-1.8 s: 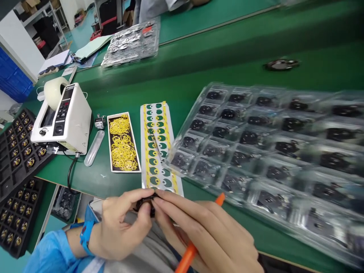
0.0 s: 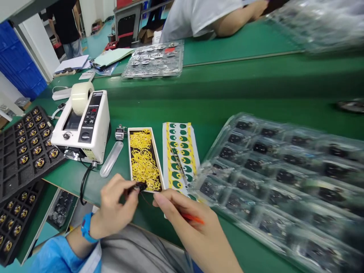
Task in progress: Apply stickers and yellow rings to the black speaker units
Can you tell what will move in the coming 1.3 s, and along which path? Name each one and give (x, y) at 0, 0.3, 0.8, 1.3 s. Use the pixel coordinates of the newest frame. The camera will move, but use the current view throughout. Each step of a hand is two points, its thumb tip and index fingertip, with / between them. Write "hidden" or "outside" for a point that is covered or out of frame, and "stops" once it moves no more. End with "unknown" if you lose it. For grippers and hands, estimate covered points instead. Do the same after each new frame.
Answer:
black round speaker unit: (134, 190) (142, 190) (148, 196) (154, 204)
piece of clear tape: hidden (77, 158) (75, 160) (103, 176)
left hand: (140, 189)/(145, 189) (133, 201)/(133, 186) (71, 156)/(77, 166) (98, 175)/(103, 188)

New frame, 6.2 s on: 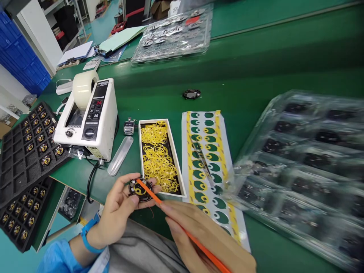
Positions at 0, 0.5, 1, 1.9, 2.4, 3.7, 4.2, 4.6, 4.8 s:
black round speaker unit: (141, 190) (136, 192) (131, 199) (133, 185) (134, 181) (152, 191) (139, 186) (142, 186) (145, 188)
orange plastic pry stick: (185, 231) (165, 231) (210, 270) (203, 216) (187, 185) (231, 251) (192, 208) (190, 193) (188, 192)
thin gray disc with wires: hidden hidden hidden (156, 204) hidden (162, 196) (149, 195) (146, 191) (146, 191)
left hand: (140, 195)/(141, 177) (138, 190)/(138, 180) (143, 194)/(137, 193) (132, 192)/(140, 175) (133, 184)/(139, 173) (167, 218)/(169, 205) (147, 197)/(149, 193) (143, 195)/(143, 169) (144, 199)/(145, 171)
right hand: (169, 215)/(154, 207) (173, 226)/(145, 219) (165, 226)/(153, 224) (164, 198)/(167, 214) (179, 181)/(174, 188) (216, 219)/(188, 208) (157, 191)/(156, 202) (149, 186)/(154, 197) (147, 184)/(153, 196)

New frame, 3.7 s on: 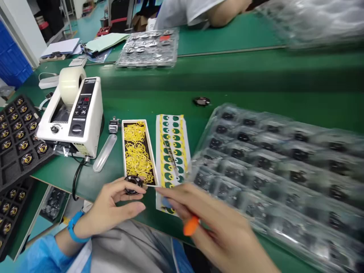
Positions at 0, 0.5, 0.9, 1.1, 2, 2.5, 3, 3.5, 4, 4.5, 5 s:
black round speaker unit: (134, 184) (123, 179) (126, 179) (128, 181) (128, 181) (127, 181) (126, 183) (120, 187) (125, 194) (128, 196) (122, 191)
orange plastic pry stick: (192, 225) (166, 195) (164, 182) (163, 182) (161, 180) (153, 185) (148, 182) (168, 227) (160, 212) (164, 214) (172, 225)
thin gray disc with wires: (142, 187) (131, 187) (129, 183) (129, 184) (128, 182) (126, 182) (127, 184) (120, 186) (122, 185) (123, 185) (125, 184)
left hand: (146, 205)/(147, 195) (130, 189)/(131, 186) (126, 188)/(127, 164) (127, 191)/(128, 166) (129, 191)/(129, 165) (130, 186)/(129, 169) (128, 181)/(127, 174) (130, 184)/(117, 188) (130, 194)/(134, 181) (130, 195)/(135, 183) (130, 186)/(122, 185)
right hand: (182, 201)/(163, 195) (138, 183)/(137, 192) (132, 179)/(136, 189) (130, 177)/(134, 188) (130, 175)/(133, 187) (133, 177)/(132, 185) (132, 177)/(132, 183) (136, 204)/(123, 204) (135, 189)/(131, 191) (138, 194)/(132, 195) (146, 189)/(144, 183)

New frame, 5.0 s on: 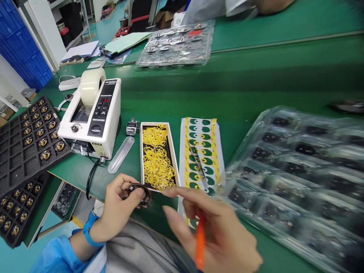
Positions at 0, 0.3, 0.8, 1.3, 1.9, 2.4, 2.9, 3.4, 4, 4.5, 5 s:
black round speaker unit: (139, 195) (138, 200) (136, 199) (134, 200) (134, 199) (137, 202) (150, 209) (150, 211) (150, 213) (138, 205) (138, 210)
orange plastic pry stick: (200, 240) (180, 225) (178, 225) (177, 227) (178, 228) (180, 226) (191, 235) (205, 247) (206, 244) (217, 250) (190, 254)
thin gray disc with wires: (142, 188) (138, 198) (137, 198) (135, 200) (135, 199) (138, 201) (150, 207) hidden hidden (139, 203) (138, 208)
left hand: (148, 190)/(139, 189) (156, 202)/(139, 197) (150, 204)/(136, 199) (148, 206)/(136, 199) (144, 205)/(137, 200) (153, 206)/(140, 200) (151, 210)/(155, 193) (148, 217)/(157, 198) (148, 218)/(159, 200) (149, 203)/(141, 200) (145, 216)/(145, 210)
right hand: (168, 195)/(166, 189) (155, 197)/(147, 205) (152, 201)/(156, 222) (148, 203)/(154, 224) (149, 203)/(158, 227) (153, 201)/(165, 228) unknown

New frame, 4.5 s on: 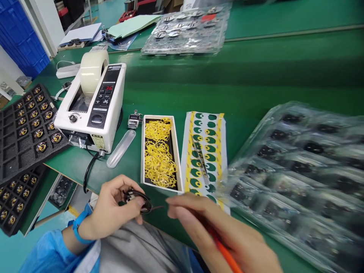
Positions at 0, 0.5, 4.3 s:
orange plastic pry stick: (222, 250) (190, 252) (179, 252)
left hand: (149, 199)/(140, 195) (144, 212)/(144, 206) (144, 194)/(148, 181)
right hand: (174, 209)/(164, 208) (157, 211)/(148, 215) (161, 202)/(147, 197)

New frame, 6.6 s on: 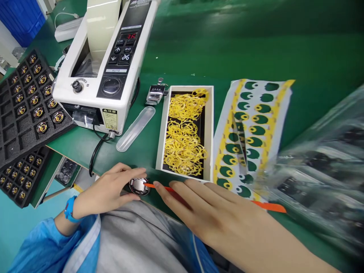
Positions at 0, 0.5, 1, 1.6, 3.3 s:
black round speaker unit: (139, 186) (138, 186) (138, 186) (137, 185) (154, 174)
orange plastic pry stick: (215, 196) (203, 197) (203, 196) (166, 204) outside
thin gray disc with wires: (139, 185) (138, 185) (138, 186) hidden (189, 195)
left hand: (142, 199)/(149, 171) (141, 199)/(147, 176) (144, 199)/(145, 187) (145, 199)/(146, 186) (155, 171)/(156, 155)
right hand: (183, 194)/(161, 190) (183, 197)/(157, 188) (183, 194)/(158, 188) (147, 188)/(140, 192) (264, 196)/(256, 206)

